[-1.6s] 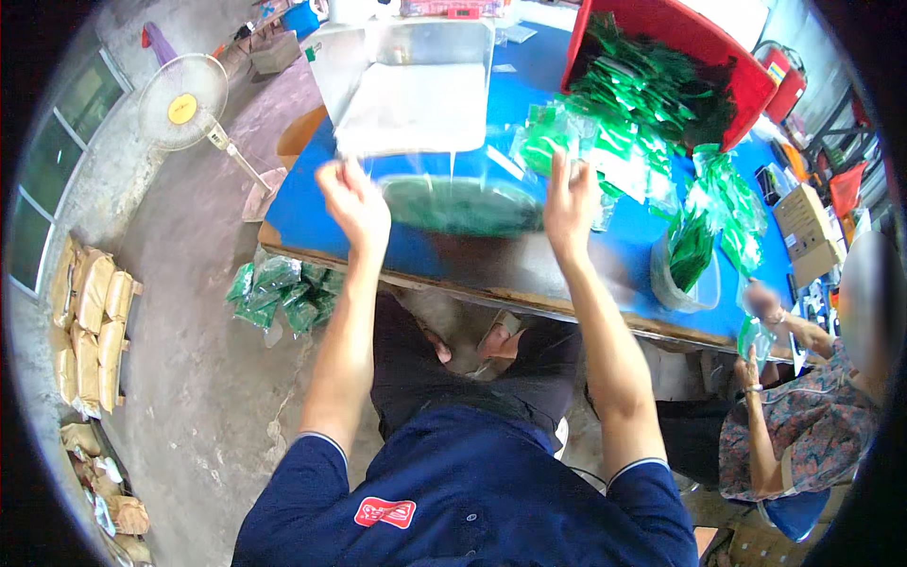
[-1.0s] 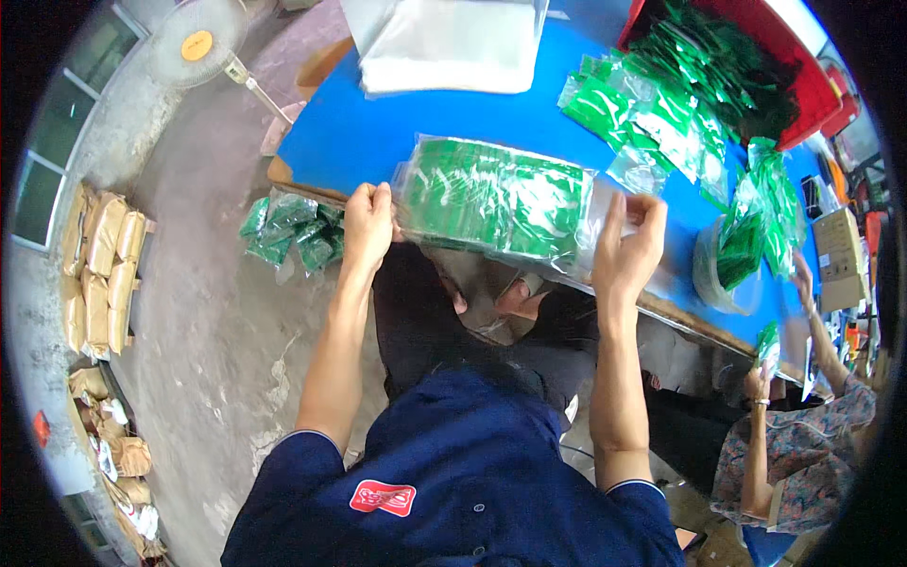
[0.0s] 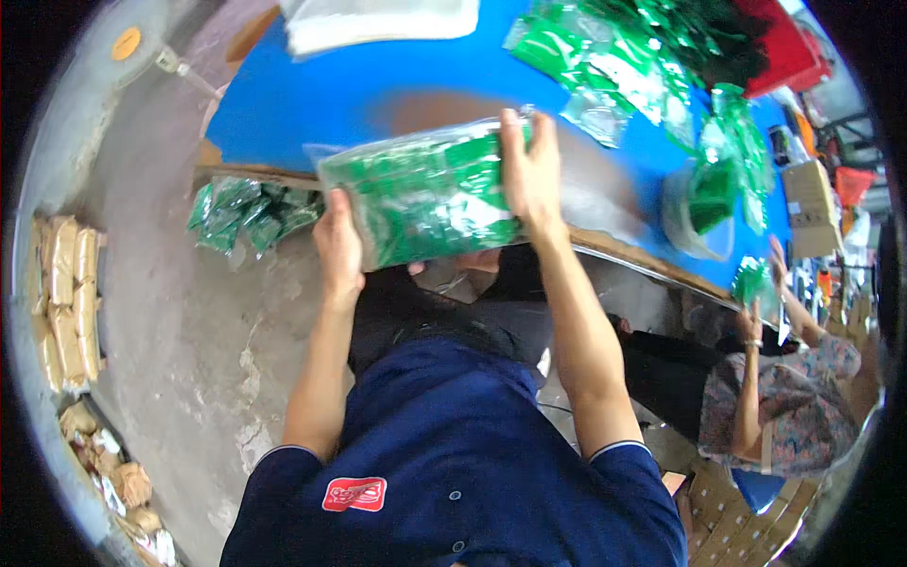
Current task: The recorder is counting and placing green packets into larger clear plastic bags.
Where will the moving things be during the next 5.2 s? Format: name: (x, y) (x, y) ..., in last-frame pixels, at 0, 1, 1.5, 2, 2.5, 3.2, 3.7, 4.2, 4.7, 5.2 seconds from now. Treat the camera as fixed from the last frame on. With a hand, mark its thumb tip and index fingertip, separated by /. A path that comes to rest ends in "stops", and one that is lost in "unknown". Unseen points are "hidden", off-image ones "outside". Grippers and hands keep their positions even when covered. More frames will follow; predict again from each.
clear bag filled with green packets: (425, 196) (183, 242) (221, 306) stops
stack of green packets: (711, 196) (712, 180) (519, 137) (503, 134) (488, 133) (527, 209) (542, 216) (567, 205) (579, 197) (566, 194)
large clear plastic bag: hidden hidden hidden hidden hidden hidden hidden (375, 11) (382, 9) outside
left hand: (328, 192)/(348, 196) (205, 254)/(216, 250) (516, 189)/(478, 69) (492, 175)/(470, 82) (476, 181)/(462, 99) (477, 188)/(503, 136) (478, 171)/(532, 154) (367, 13)/(352, 16) (375, 11)/(363, 13) outside
right hand: (494, 118)/(525, 113) (722, 186)/(725, 189) (552, 134)/(547, 126) (489, 185)/(522, 110) (483, 194)/(518, 117) (568, 128)/(497, 164) (550, 177)/(527, 167) (612, 192)/(575, 177) (628, 184)/(590, 169) (606, 185)/(578, 172)

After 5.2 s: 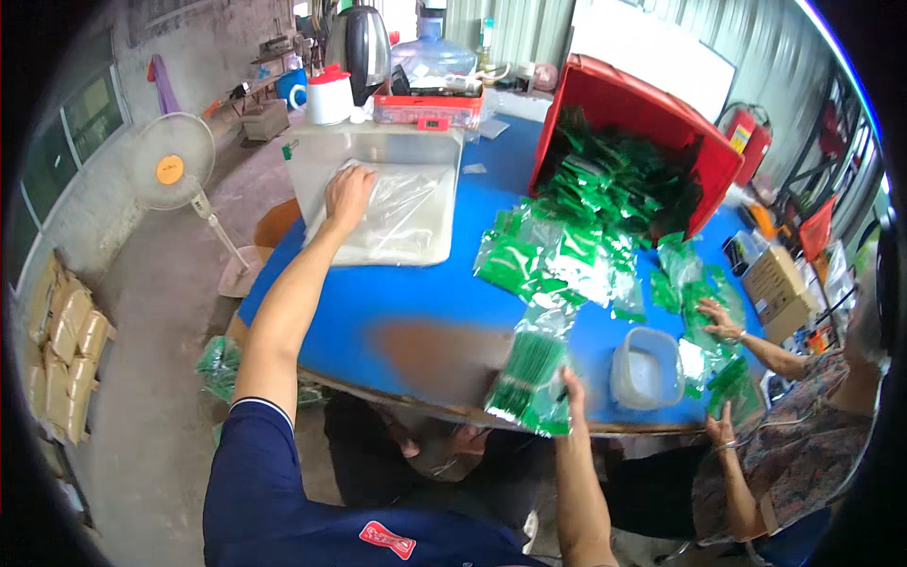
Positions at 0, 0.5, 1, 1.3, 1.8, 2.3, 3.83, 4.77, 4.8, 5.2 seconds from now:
stack of green packets: (531, 383) (482, 398) (486, 365) (476, 392) (470, 407) (481, 396) (447, 351) (352, 341) (348, 340) (330, 298)
large clear plastic bag: (397, 210) (390, 322) (487, 378) (468, 409) (478, 423) (505, 418) (458, 390) (353, 365) (348, 363) (330, 326)
loose pile of green packets: (560, 262) (560, 262) (560, 262) (560, 262) (560, 262) (560, 262) (560, 262) (556, 270) (554, 270) (534, 287)
left hand: (373, 178)/(363, 183) (407, 291)/(390, 295) (509, 449)/(495, 447) (544, 353)/(566, 345) (560, 345)/(579, 335) (397, 331)/(396, 319) (393, 333)/(404, 335) (359, 357)/(338, 312) (352, 352)/(331, 307) (336, 321)/(323, 280)
right hand: (565, 369)/(545, 361) (491, 386)/(501, 347) (491, 347)/(486, 338) (492, 353)/(495, 331) (465, 387)/(457, 371) (484, 371)/(474, 367) (461, 365)/(441, 369) (543, 233)/(578, 227) (536, 238)/(571, 228) (512, 293)/(550, 256)

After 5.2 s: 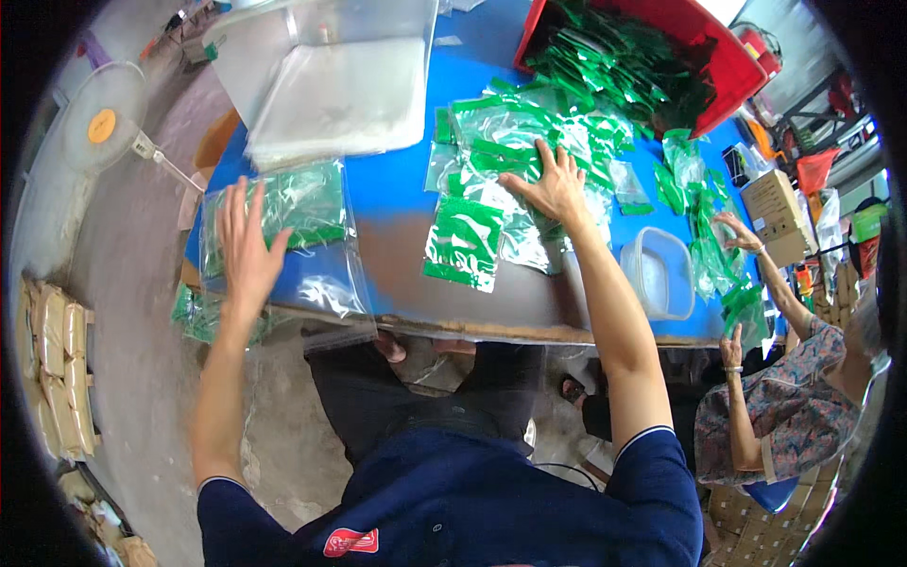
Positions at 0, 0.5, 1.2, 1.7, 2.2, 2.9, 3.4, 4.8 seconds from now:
stack of green packets: hidden (430, 328) (425, 327) (412, 335) (435, 338) (439, 343) (429, 346) (439, 344)
loose pile of green packets: (527, 177) (555, 224) stops
left hand: (292, 241)/(269, 195) (433, 384)/(409, 342) (431, 350)/(429, 338) (423, 364)/(428, 340) (449, 362)/(445, 338) (443, 367)/(442, 339) (440, 373)/(439, 344) (447, 375)/(445, 343)
right hand: (500, 184)/(542, 141) (460, 372)/(446, 317) (471, 292)/(468, 258) (518, 316)/(523, 302) (490, 362)/(484, 327) (526, 285)/(526, 270) (496, 314)/(503, 281) (518, 313)/(524, 289)

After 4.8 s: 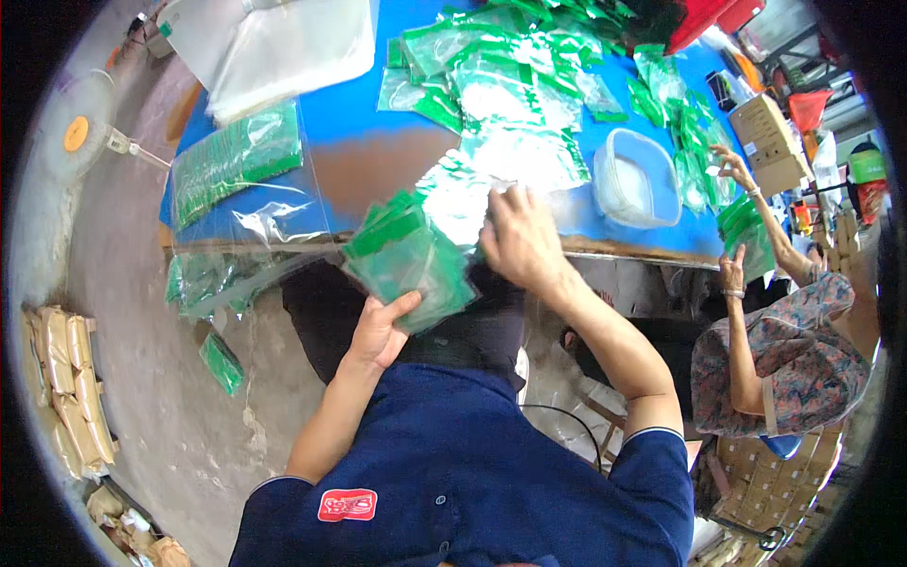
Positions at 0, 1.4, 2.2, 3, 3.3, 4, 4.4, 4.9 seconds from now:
stack of green packets: (407, 264) (348, 266) (374, 255) (367, 262) (368, 267) (354, 265) (356, 266) (349, 255)
left hand: (416, 294)/(415, 263) (351, 304)/(354, 271) (384, 283)/(379, 261) (363, 298)/(371, 265) (373, 305)/(368, 268) (360, 300)/(360, 266) (367, 298)/(366, 266) (356, 289)/(359, 260)
right hand: (488, 225)/(492, 200) (428, 261)/(421, 213) (502, 210)/(518, 180) (427, 264)/(429, 256) (440, 148)/(447, 151) (439, 230)/(444, 181) (443, 221)/(462, 169) (416, 286)/(403, 225)

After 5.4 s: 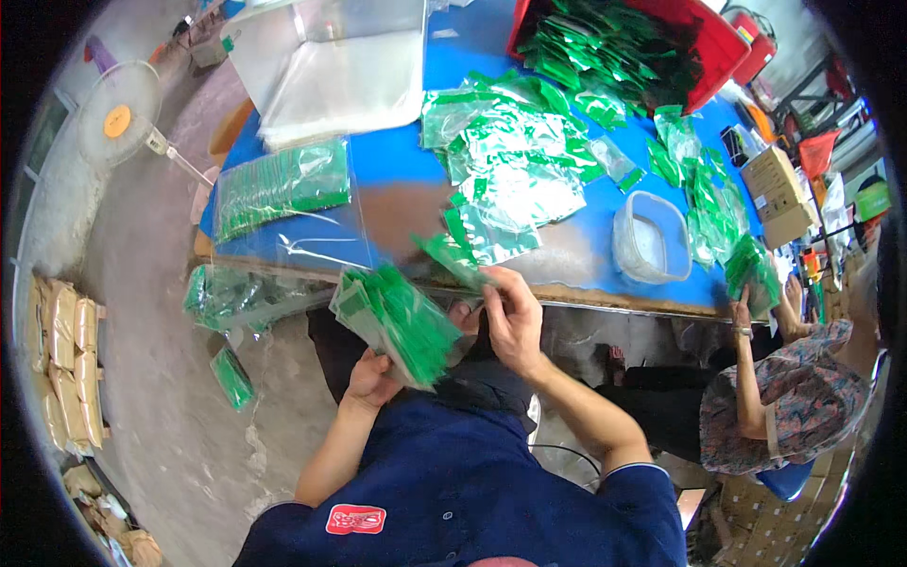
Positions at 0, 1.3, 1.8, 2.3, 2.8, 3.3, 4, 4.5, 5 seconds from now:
stack of green packets: (397, 325) (418, 305) (410, 309) (403, 307) (394, 305) (419, 302) (419, 306) (418, 303) (401, 301)
left hand: (389, 355)/(402, 322) (406, 326)/(420, 308) (407, 343)/(414, 308) (391, 336)/(402, 311) (398, 325)/(405, 303) (415, 327)/(420, 304) (415, 328)/(419, 302) (417, 330)/(421, 300) (399, 337)/(402, 303)
right hand: (478, 296)/(481, 275) (550, 235)/(549, 217) (478, 286)/(495, 224) (487, 307)/(496, 253) (444, 321)/(436, 287) (526, 209)/(543, 180) (472, 257)/(464, 220) (473, 211)/(472, 205) (464, 268)/(476, 225)

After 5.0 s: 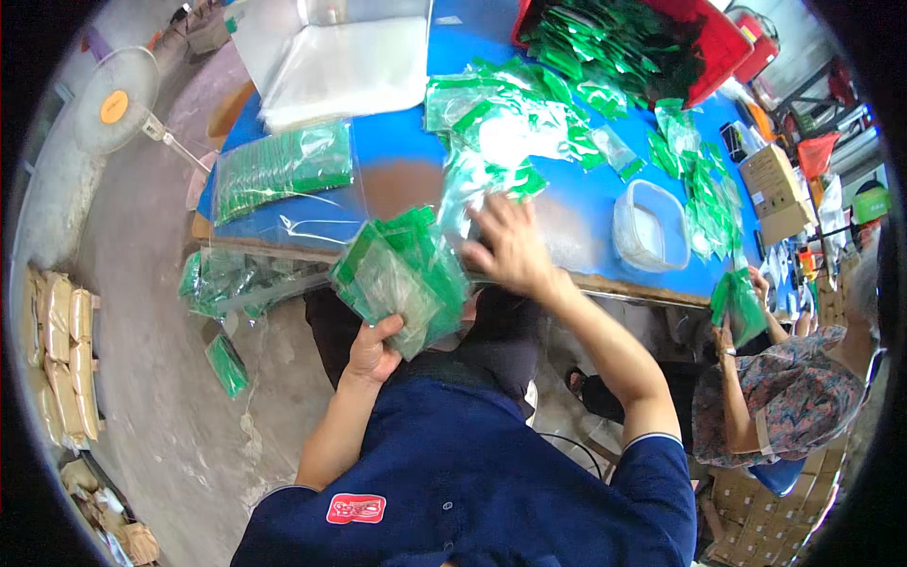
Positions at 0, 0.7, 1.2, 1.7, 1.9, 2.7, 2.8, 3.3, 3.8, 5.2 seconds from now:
stack of green packets: (402, 281) (394, 292) (390, 284) (394, 276) (394, 277) (449, 184) (448, 187) (448, 186) (456, 183) (508, 195)
left hand: (400, 318)/(403, 283) (355, 312)/(397, 286) (370, 323)/(396, 288) (361, 312)/(389, 279) (374, 310)/(395, 278) (433, 239)/(417, 165) (434, 244)/(425, 169) (452, 239)/(405, 153) (460, 239)/(444, 169) (299, 273)/(290, 219)
right hand: (468, 249)/(481, 205) (487, 243)/(486, 241) (473, 206)/(494, 164) (462, 295)/(451, 258) (450, 301)/(452, 257) (448, 238)/(481, 171) (447, 238)/(482, 170) (446, 238)/(474, 170) (455, 243)/(470, 175) (502, 227)/(566, 176)

